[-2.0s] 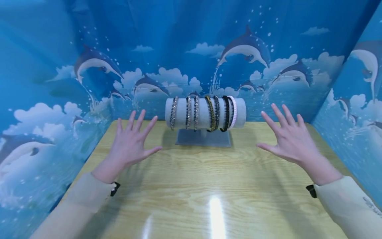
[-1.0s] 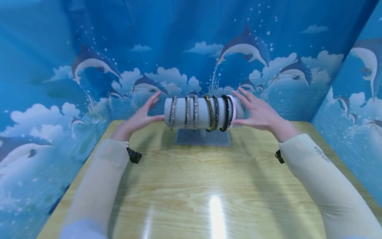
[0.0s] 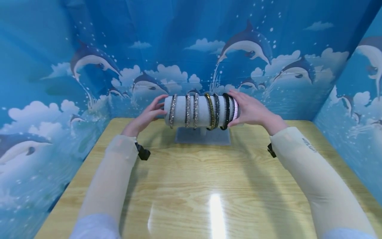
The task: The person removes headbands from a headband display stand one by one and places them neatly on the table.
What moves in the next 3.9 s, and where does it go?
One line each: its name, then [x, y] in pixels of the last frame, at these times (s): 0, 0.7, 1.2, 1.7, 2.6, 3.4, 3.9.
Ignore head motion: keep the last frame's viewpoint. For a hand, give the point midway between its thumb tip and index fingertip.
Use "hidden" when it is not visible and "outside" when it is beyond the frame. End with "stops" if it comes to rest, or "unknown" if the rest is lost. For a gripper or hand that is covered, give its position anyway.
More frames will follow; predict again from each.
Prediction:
pale pink headband: [236, 110] [243, 109] [245, 109] [247, 109] [245, 111] [245, 111] [250, 110]
right hand: [227, 109] [233, 107] [236, 107] [239, 109] [237, 110] [238, 113] [243, 114]

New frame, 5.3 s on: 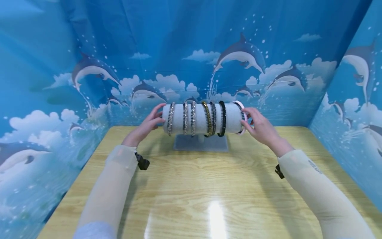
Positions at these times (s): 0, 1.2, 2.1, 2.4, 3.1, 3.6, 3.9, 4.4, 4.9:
pale pink headband: [245, 117] [265, 127] [267, 128] [266, 128] [254, 138] [252, 130] [253, 129] [252, 134] [251, 139]
right hand: [242, 117] [264, 122] [267, 126] [265, 128] [264, 132] [261, 130] [258, 130] [254, 133] [251, 139]

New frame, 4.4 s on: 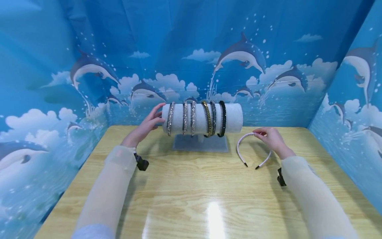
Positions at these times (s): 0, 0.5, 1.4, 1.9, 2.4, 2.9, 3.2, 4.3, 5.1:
right hand: [254, 134] [251, 140] [266, 149] [264, 166] [260, 167] [259, 158] [258, 154] [246, 117] [221, 114]

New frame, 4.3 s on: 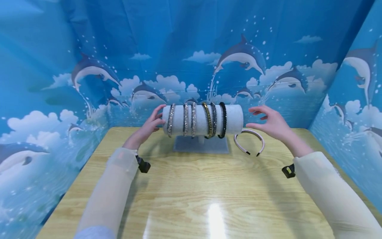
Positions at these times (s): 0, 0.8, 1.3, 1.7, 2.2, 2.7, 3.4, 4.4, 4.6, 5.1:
black toothed headband: [224, 119] [224, 119] [224, 119] [224, 118] [224, 119] [227, 117] hidden [258, 118] [269, 122] [296, 132]
right hand: [247, 118] [221, 116] stops

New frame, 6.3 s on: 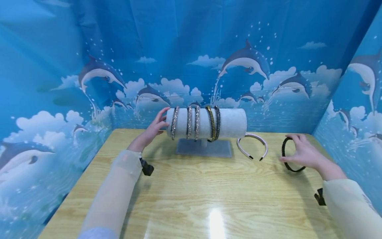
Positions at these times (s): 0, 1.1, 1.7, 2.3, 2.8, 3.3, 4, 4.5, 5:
black toothed headband: [284, 150] [280, 138] [279, 140] [287, 145] [282, 154] [286, 151] [287, 147] [286, 141] [285, 138]
right hand: [283, 147] [282, 151] [283, 155] [281, 158] [278, 155] [294, 169] [287, 170] [278, 158] [275, 154]

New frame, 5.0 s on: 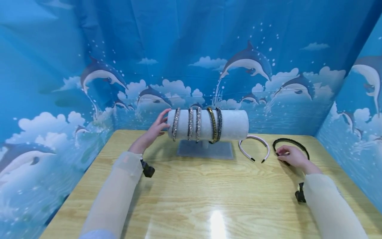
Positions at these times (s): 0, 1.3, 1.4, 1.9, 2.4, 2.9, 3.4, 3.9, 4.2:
black toothed headband: [288, 140] [296, 143] stops
dark gray beaded headband: [220, 123] [220, 123] [220, 123] [220, 122] [220, 122] [230, 120] [240, 121] [250, 122] [257, 124]
right hand: [277, 156] [224, 117] [221, 118] [216, 119] [216, 120] [223, 120] [233, 121] [242, 121] [249, 123]

